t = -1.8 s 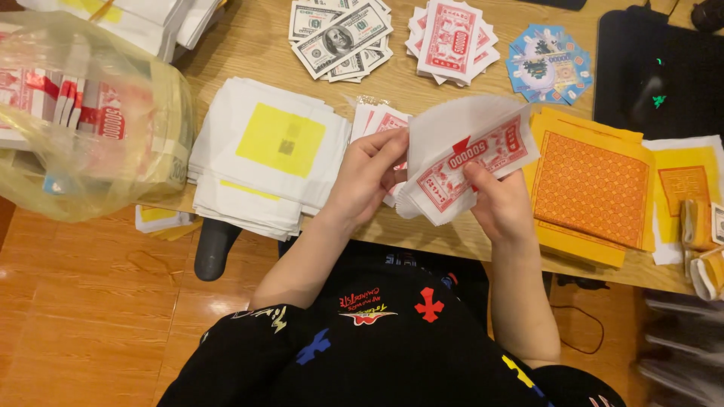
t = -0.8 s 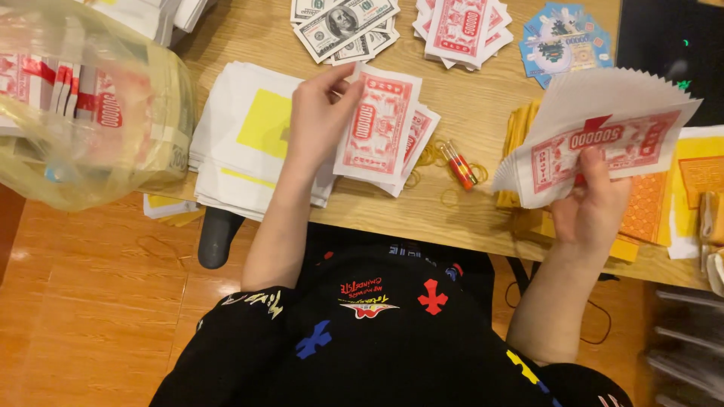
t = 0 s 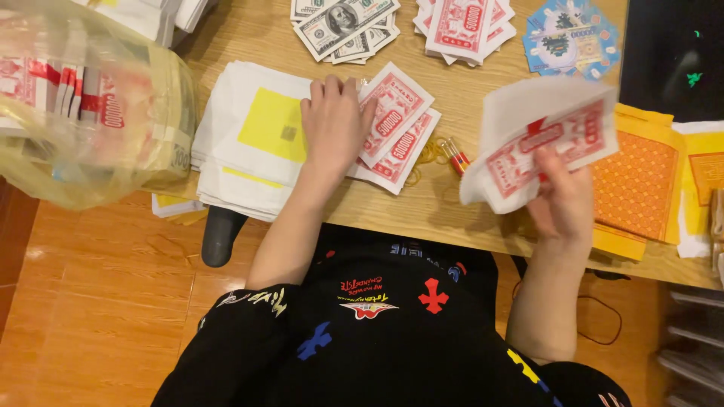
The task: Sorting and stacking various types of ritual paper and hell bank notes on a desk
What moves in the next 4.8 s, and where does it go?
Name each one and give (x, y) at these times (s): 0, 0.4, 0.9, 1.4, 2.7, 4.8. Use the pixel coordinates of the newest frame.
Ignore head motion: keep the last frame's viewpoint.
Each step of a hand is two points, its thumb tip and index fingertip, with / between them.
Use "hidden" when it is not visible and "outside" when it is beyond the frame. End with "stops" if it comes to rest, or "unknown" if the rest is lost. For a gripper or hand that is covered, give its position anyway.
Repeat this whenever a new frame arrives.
red-banded bundle of red hell notes: (541, 141) (435, 167) (439, 166) (442, 166) (502, 170) (456, 177)
small loose pile of red hell notes: (402, 153) (402, 153) (402, 153) (400, 127) (396, 85) (476, 18)
left hand: (376, 101)/(351, 88) (381, 114)/(357, 119) (386, 124)/(366, 117) (398, 126)/(390, 104) (376, 89)/(372, 84) outside
right hand: (537, 154)/(550, 128) (428, 171)/(435, 151) (433, 165)/(437, 150) (437, 163)/(441, 147) (497, 174)/(498, 130) (458, 184)/(454, 176)

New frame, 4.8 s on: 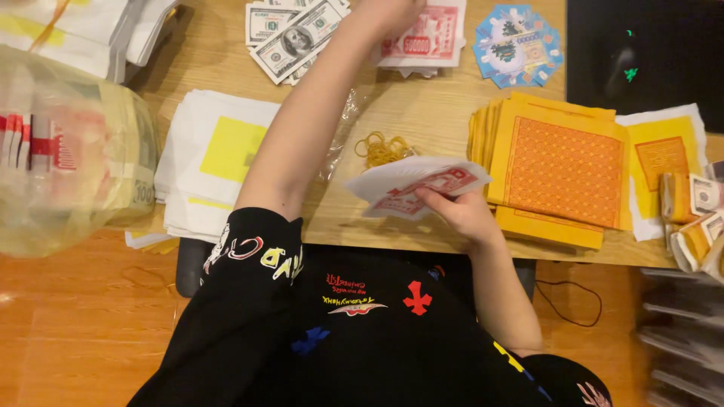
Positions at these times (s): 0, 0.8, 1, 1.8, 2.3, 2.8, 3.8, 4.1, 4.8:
red-banded bundle of red hell notes: (419, 187) (475, 149) (471, 152) (460, 164) (459, 166) (461, 167) (462, 174) (458, 184) (446, 208)
small loose pile of red hell notes: (423, 34) (390, 59) stops
left hand: outside/(410, 11) (409, 137)/(414, 101) (409, 126)/(415, 104) (411, 135)/(414, 119) (408, 140)/(412, 122) (411, 148)/(412, 112) (422, 196)/(426, 178) (423, 192)/(431, 183) (412, 198)/(418, 189)
right hand: (420, 193)/(417, 186) (475, 156)/(494, 126) (472, 158)/(492, 127) (459, 167)/(482, 134) (461, 169)/(480, 134) (464, 171)/(482, 135) (448, 179)/(466, 141) (438, 186)/(446, 154) (540, 161)/(497, 117)

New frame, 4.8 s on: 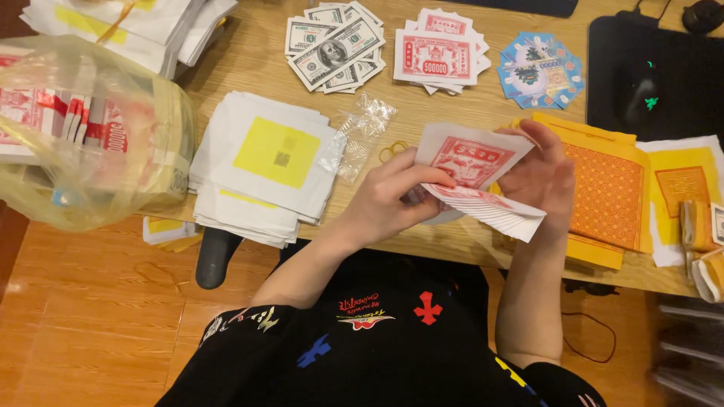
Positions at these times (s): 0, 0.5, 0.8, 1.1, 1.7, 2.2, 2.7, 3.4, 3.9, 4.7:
red-banded bundle of red hell notes: (481, 203) (476, 212) (457, 212) (368, 119) (328, 78) (443, 114) (459, 134) (454, 139) (456, 142) (453, 212)
thin batch of red hell notes: (473, 156) (475, 164) (457, 164) (519, 49) (440, 41) (428, 44) stops
left hand: (445, 193)/(455, 182) (439, 197)/(454, 189) (426, 194)/(437, 185) (340, 128)/(343, 117) (317, 101)/(315, 97) (405, 136)/(401, 126) (390, 119)/(398, 117) (392, 119)/(398, 117) (403, 130)/(384, 87) (431, 201)/(437, 181)
right hand: (573, 167)/(530, 124) (476, 173)/(476, 107) (470, 176)/(468, 166) (561, 59)/(566, 62) (461, 49)/(462, 66) (440, 125)/(445, 108) (455, 141)/(466, 121) (450, 147)/(460, 126) (453, 156)/(464, 119) (503, 163)/(487, 87)

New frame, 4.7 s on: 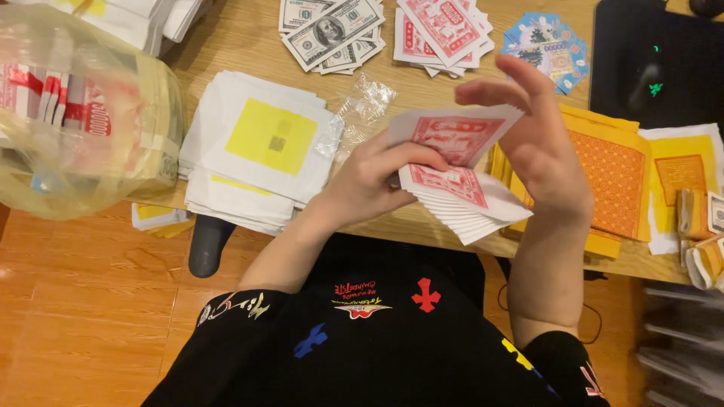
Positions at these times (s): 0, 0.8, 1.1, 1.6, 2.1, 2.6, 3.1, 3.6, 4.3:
red-banded bundle of red hell notes: (458, 198) (338, 84) (349, 84) (383, 85) (461, 132) (463, 137) (467, 141) (485, 171) (478, 202)
thin batch of red hell notes: (455, 136) (508, 14) (471, 8) (440, 16) stops
left hand: (435, 186)/(442, 165) (318, 103)/(305, 109) (337, 94)/(332, 98) (368, 98)/(362, 111) (419, 107)/(422, 106) (421, 110)/(429, 107) (420, 126)/(415, 83) (437, 173)/(457, 163) (455, 189)/(465, 174)
right hand: (515, 146)/(499, 65) outside (506, 4)/(508, 13) (486, 5)/(445, 8) (452, 140)/(456, 127) (454, 144)/(459, 131) (451, 155)/(459, 132) (479, 161)/(474, 137) (473, 151)/(482, 131)

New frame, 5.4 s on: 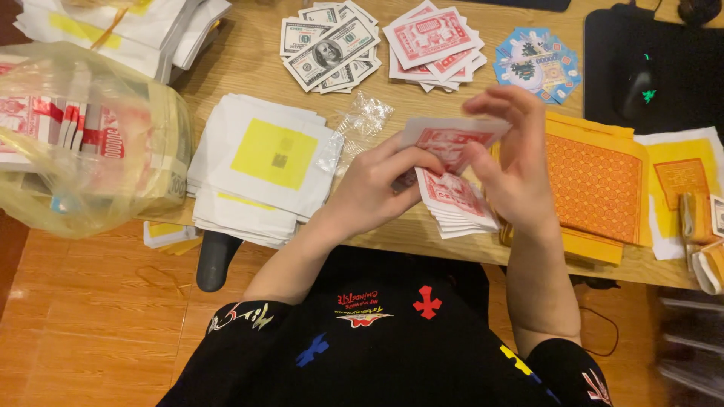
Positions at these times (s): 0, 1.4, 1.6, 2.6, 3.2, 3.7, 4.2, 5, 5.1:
red-banded bundle of red hell notes: (455, 201) (416, 143) (448, 170) (477, 172) (476, 175) (473, 177) (471, 178) (482, 176) (482, 187)
thin batch of red hell notes: (452, 141) (441, 43) stops
left hand: (433, 184)/(443, 169) (398, 148)/(394, 138) (429, 171)/(426, 163) (442, 136)/(444, 119) (446, 138)/(449, 120) (451, 141)/(453, 124) (452, 152)/(456, 136) (459, 199)/(466, 174) (451, 193)/(463, 185)
right hand: (465, 145)/(495, 87) (427, 150)/(437, 121) (442, 167)/(447, 181) (477, 174)/(476, 169) (478, 178)/(477, 171) (474, 181)/(472, 174) (474, 181)/(473, 171) (477, 181)/(476, 168) (531, 167)/(509, 151)

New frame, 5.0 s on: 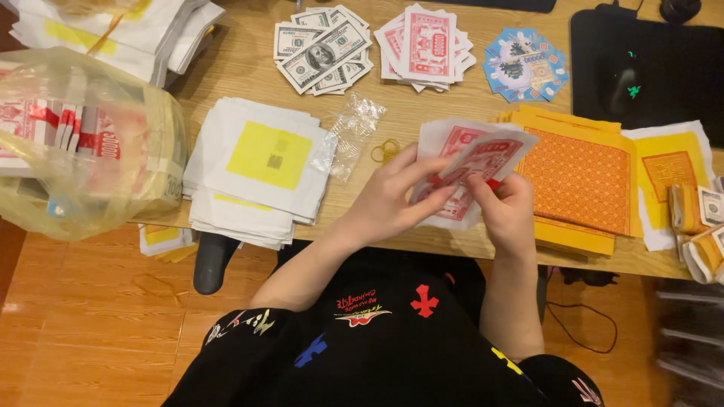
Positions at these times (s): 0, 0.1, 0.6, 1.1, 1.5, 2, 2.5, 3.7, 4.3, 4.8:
red-banded bundle of red hell notes: (473, 170) (473, 181) (461, 205) (429, 122) (412, 114) (353, 98) (389, 128) (244, 51) (238, 51) (235, 54)
thin batch of red hell notes: hidden (480, 156) (472, 176) (444, 115) (436, 102) (431, 49) stops
left hand: (451, 192)/(456, 166) (443, 186)/(454, 177) (437, 196)/(446, 187) (391, 143)/(394, 129) (375, 122)/(375, 111) (346, 102)/(339, 131) (357, 115)/(371, 132) (226, 41)/(230, 38) (275, 68)/(269, 55) (260, 69)/(251, 53)
right hand: (469, 176)/(468, 164) (520, 161)/(499, 146) (462, 184)/(467, 174) (477, 114)/(491, 114) (457, 115)/(461, 99) (472, 32)/(493, 16) (412, 109)/(409, 108) (481, 147)/(473, 143) (504, 161)/(493, 157) (540, 158)/(524, 154)

